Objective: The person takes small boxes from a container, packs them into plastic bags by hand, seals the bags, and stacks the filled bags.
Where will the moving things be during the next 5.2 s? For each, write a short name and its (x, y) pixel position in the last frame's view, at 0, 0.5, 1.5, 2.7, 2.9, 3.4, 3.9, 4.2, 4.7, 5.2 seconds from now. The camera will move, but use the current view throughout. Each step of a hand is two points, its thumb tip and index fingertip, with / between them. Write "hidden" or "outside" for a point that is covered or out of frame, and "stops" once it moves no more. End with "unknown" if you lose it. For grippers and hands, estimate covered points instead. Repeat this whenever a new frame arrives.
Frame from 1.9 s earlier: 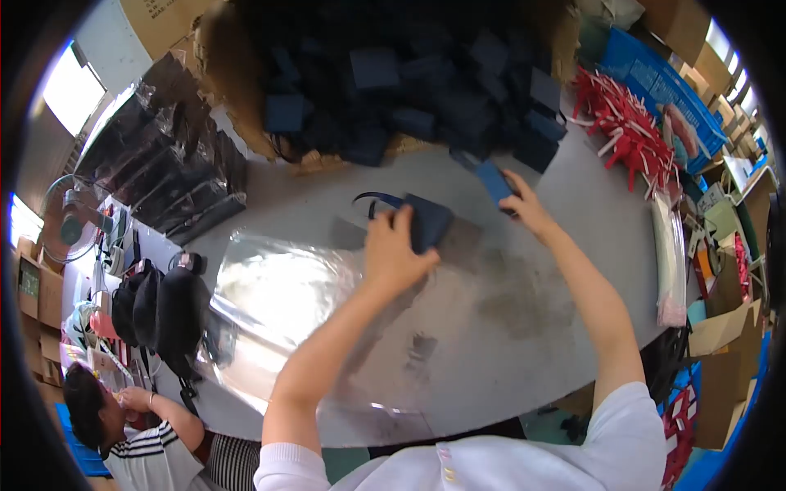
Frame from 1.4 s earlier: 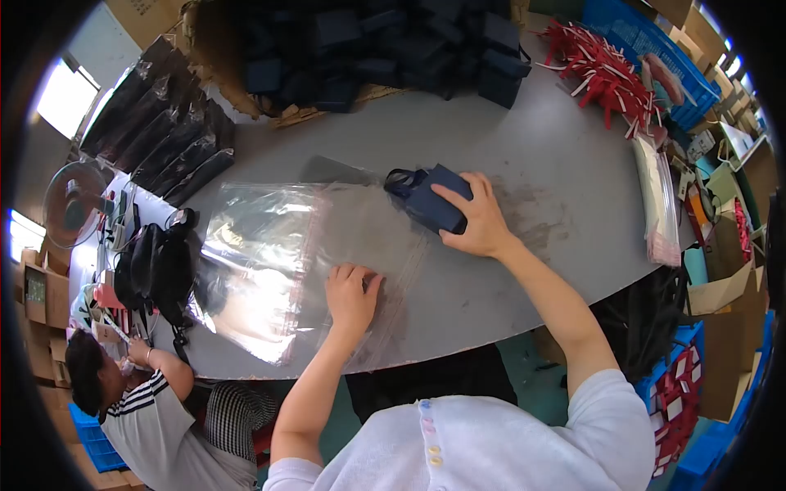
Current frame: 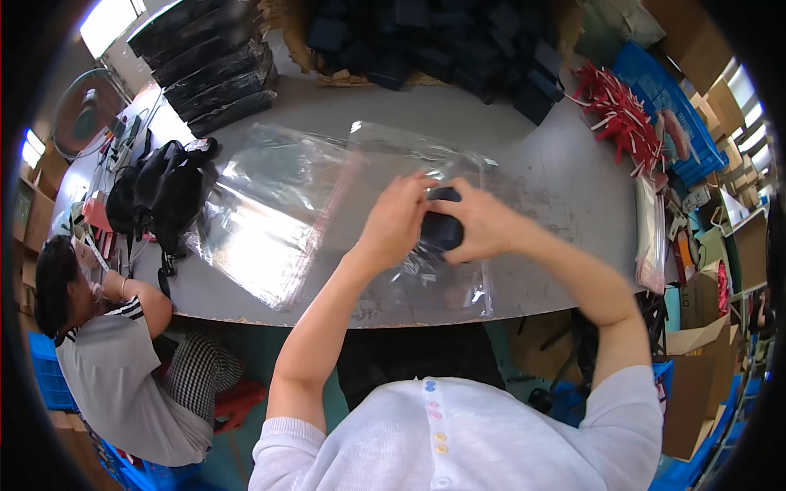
navy box with handles: (436, 237) (382, 177) (381, 164) (381, 164) (381, 164) (381, 164) (381, 164) (381, 164) hidden hidden
navy box with handles: (445, 215) (392, 160) (376, 135) stops
navy box with handles: hidden hidden hidden (495, 143) (503, 188) (484, 201) (535, 193) (457, 209) (321, 212) (348, 170)
navy box with handles: hidden hidden (535, 105) (512, 124) (515, 150) (497, 193) (547, 172) (467, 195) (330, 196) (340, 151)
clear plastic bag: (424, 233) (398, 190) (390, 195) (390, 195) (390, 195) (399, 201) (396, 193) (398, 211) (372, 211) (384, 208)
left hand: (425, 205)/(427, 198) (360, 191)/(333, 185) (360, 178)/(355, 154) (491, 170)/(485, 127) (496, 216)/(495, 163) (363, 244)/(359, 217) (355, 235)/(352, 231) (366, 215)/(360, 217) (326, 251)/(327, 252) (360, 271)/(359, 280)
right hand: (459, 254)/(430, 211) (392, 191)/(402, 143) (564, 91)/(563, 95) (514, 138)/(525, 112) (526, 169)/(522, 128) (492, 218)/(508, 175) (565, 208)/(546, 159) (495, 221)/(468, 183) (333, 234)/(334, 184) (387, 208)/(383, 164)

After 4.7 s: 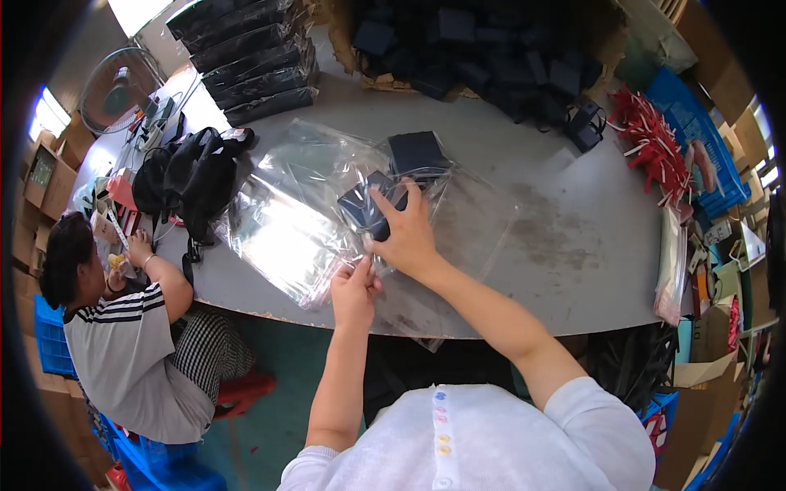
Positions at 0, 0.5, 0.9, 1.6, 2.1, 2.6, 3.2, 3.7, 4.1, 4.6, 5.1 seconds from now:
navy box with handles: (364, 217) (392, 177) hidden hidden hidden hidden hidden hidden hidden hidden hidden
navy box with handles: (373, 203) (385, 158) (396, 152) (377, 162) stops
navy box with handles: hidden hidden hidden (529, 151) (528, 235) (571, 215) (416, 247) (348, 229) hidden hidden hidden
navy box with handles: (585, 126) (585, 126) (584, 118) (582, 160) (544, 229) (583, 196) (425, 222) (354, 208) (340, 191) stops
navy box with handles: hidden hidden hidden hidden hidden hidden hidden hidden hidden (566, 110) (554, 140)
clear plastic bag: (411, 221) (424, 218) (446, 178) (461, 184) (437, 206) (426, 210) (425, 213) (404, 215) (418, 213) (393, 210) (393, 210)
left hand: (364, 257)/(364, 257) (396, 280)/(393, 288) (427, 147)/(421, 115) (524, 174)/(514, 126) (464, 262)/(462, 217) (409, 243)/(405, 239) (401, 223)/(395, 220) (347, 260)/(346, 261) (378, 274)/(377, 272) (379, 260)/(367, 217) (526, 155)/(521, 134)
right hand: (372, 240)/(378, 190) (427, 219)/(427, 176) (572, 130)/(601, 116) (580, 158)/(585, 154) (536, 248)/(561, 212) (593, 230)/(586, 178) (441, 252)/(416, 205) (350, 244)/(356, 193) (386, 258)/(376, 235) (481, 215)/(459, 192) (552, 171)/(555, 129)

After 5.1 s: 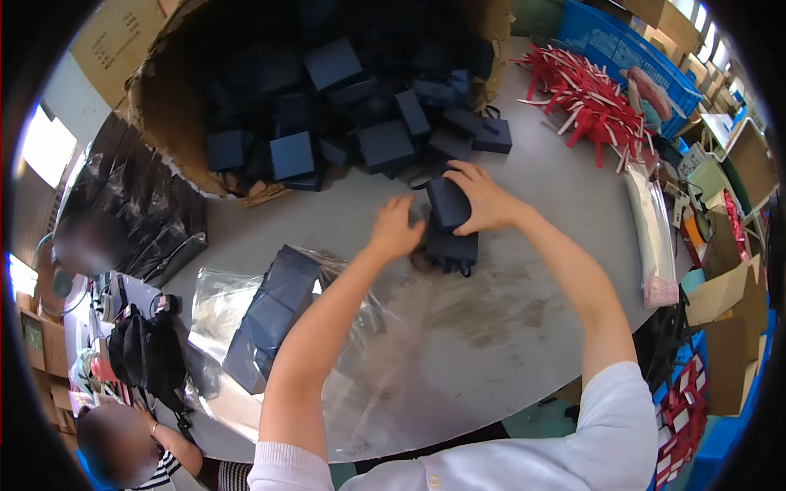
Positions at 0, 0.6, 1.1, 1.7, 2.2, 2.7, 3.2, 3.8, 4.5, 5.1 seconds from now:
navy box with handles: (451, 243) (500, 356) (464, 384) (504, 354) (324, 329) hidden hidden hidden hidden hidden
navy box with handles: (448, 203) (548, 225) (483, 384) (515, 335) (325, 306) (335, 298) stops
navy box with handles: hidden hidden hidden hidden hidden hidden (394, 164) (423, 391) (407, 419) (335, 392)
navy box with handles: hidden hidden hidden hidden hidden (442, 166) (427, 209) (401, 271) (418, 404) (337, 360)
clear plastic bag: (313, 338) (313, 338) (313, 338) (324, 335) (319, 335) (319, 327) (325, 338) (325, 338) (330, 336) (316, 344)
left hand: (426, 226)/(414, 198) (487, 379)/(530, 343) (354, 420)/(343, 388) (316, 385)/(311, 377) (330, 393)/(326, 385) (347, 364)/(332, 336) (394, 195)/(388, 138) (431, 393)/(402, 369) (330, 399)/(323, 387) (322, 409)/(316, 396)
right hand: (466, 229)/(453, 172) (540, 249)/(555, 206) (484, 404)/(475, 372) (532, 377)/(506, 333) (343, 345)/(325, 311) (425, 248)/(418, 233) (443, 214)/(451, 180) (418, 296)/(405, 237) (428, 429)/(414, 397) (347, 403)/(321, 365)

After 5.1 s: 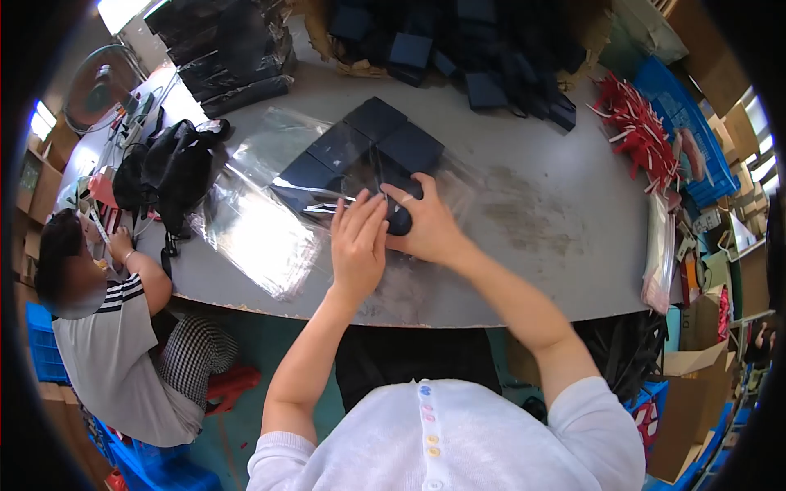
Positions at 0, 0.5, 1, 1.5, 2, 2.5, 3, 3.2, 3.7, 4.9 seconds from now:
navy box with handles: (398, 203) (372, 191) stops
navy box with handles: (410, 50) (410, 50) (415, 48) (501, 215) (479, 246) (522, 250) (356, 300) (366, 313) (387, 307) (344, 278)
navy box with handles: (486, 91) (486, 91) (485, 90) (551, 188) (494, 232) (533, 236) (357, 281) (365, 292) (388, 288) (344, 264)
clear plastic bag: (375, 190) (384, 187) (391, 185) (391, 185) (391, 185) (383, 207) (366, 224) (367, 226) (369, 228) (368, 220)
left hand: (384, 222)/(387, 204) (402, 223)/(404, 204) (432, 67)/(405, 30) (501, 238)/(505, 182) (419, 247)/(413, 204) (352, 249)/(353, 240) (322, 289)/(315, 285) (319, 288)/(311, 284) (329, 286)/(325, 285) (324, 283)/(321, 283)
right hand: (397, 239)/(393, 189) (427, 206)/(431, 180) (482, 112)/(501, 79) (549, 210)/(565, 172) (485, 256)/(513, 213) (541, 277)/(528, 224) (387, 312)/(350, 268) (403, 319)/(367, 273) (428, 315)/(391, 275) (346, 292)/(350, 245)

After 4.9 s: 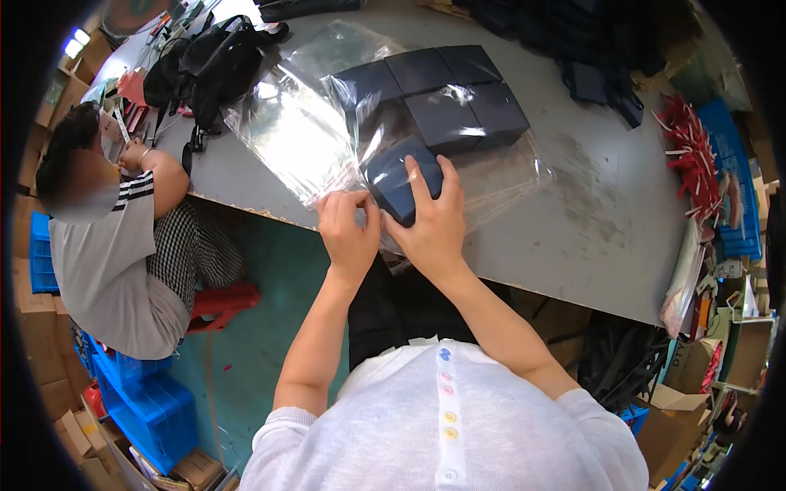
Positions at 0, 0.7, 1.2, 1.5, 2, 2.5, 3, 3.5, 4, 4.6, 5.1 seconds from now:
navy box with handles: (468, 65) (468, 65) (468, 65) (468, 65) (468, 65) (468, 65) (468, 65) (468, 65) (477, 77) (479, 8) hidden
navy box with handles: (418, 71) (418, 71) (418, 71) (418, 71) (418, 71) (418, 71) (418, 71) (418, 71) (423, 78) (410, 12) hidden
navy box with handles: (365, 86) (365, 86) (365, 86) (365, 86) (365, 86) (365, 86) (365, 86) (365, 86) (365, 78) (334, 14) hidden
navy box with handles: (496, 109) (496, 109) (496, 109) (496, 109) (496, 109) (496, 109) (496, 109) (496, 109) (489, 121) (493, 69) hidden
navy box with handles: (445, 118) (445, 118) (445, 118) (445, 118) (445, 118) (445, 118) (445, 118) (445, 118) (429, 124) (424, 67) hidden
navy box with handles: (404, 178) (378, 122) (378, 122) (378, 122) (378, 122) (378, 122) (378, 122) (378, 122) (373, 120) (332, 52) hidden
clear plastic bag: (436, 141) (442, 117) (435, 127) (437, 130) (430, 133) (428, 137) (425, 137) (427, 130) (430, 111) (408, 34) hidden
left hand: (372, 197)/(370, 196) (453, 207)/(455, 192) (453, 234)/(461, 215) (448, 230)/(458, 221) (458, 252)/(464, 247) (449, 227)/(454, 220) (413, 364)/(416, 362) (338, 207)/(354, 199) (328, 142)/(328, 151) (314, 65)/(293, 44) (250, 107)/(251, 90)
right hand: (393, 213)/(414, 160) (481, 175)/(467, 141) (431, 185)/(456, 171) (464, 108)/(470, 103) (449, 111)/(459, 111) (450, 114)/(459, 107) (454, 110)/(459, 106) (526, 196)/(512, 195) (532, 130)/(527, 143) (510, 64)/(507, 58) unknown

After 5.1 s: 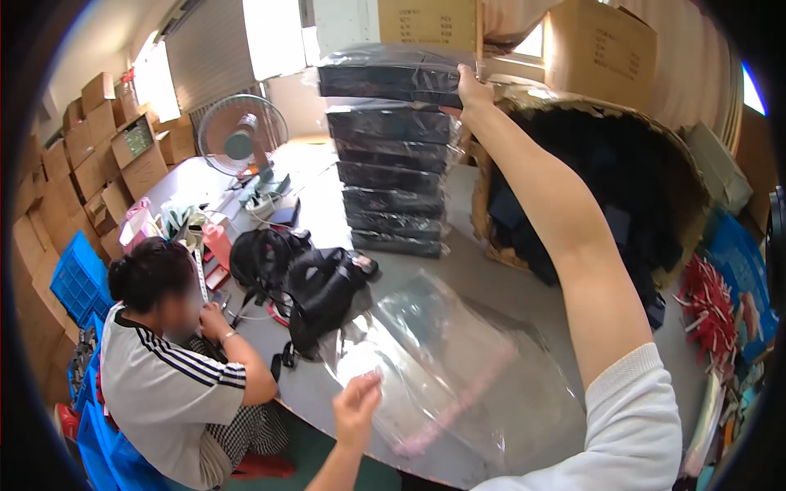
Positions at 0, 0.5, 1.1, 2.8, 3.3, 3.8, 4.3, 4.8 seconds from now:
clear plastic bag: (389, 76) (401, 100) hidden hidden hidden hidden hidden hidden
navy box with handles: hidden hidden (555, 262) (597, 447) (582, 439) (600, 438) (630, 452) (614, 453)
navy box with handles: hidden hidden (578, 275) (620, 389) (571, 410) (577, 419) (589, 424) (574, 428)
clear plastic bag: (516, 399) (516, 399) (516, 399) (492, 424) (487, 417) (488, 412) (481, 378) (481, 359)
left hand: (378, 390)/(377, 373) (421, 361)/(426, 352) (557, 280)/(544, 246) (537, 475)/(541, 469) (528, 435)/(539, 418) (523, 452)/(530, 446) (529, 446)/(522, 440) (508, 408)/(505, 407)
right hand: (459, 67)/(475, 79) (547, 176)/(552, 173) (573, 292)/(586, 263) (607, 406)/(629, 379) (553, 424)/(586, 400) (562, 442)/(591, 408) (591, 435)/(585, 415) (573, 441)/(578, 415)

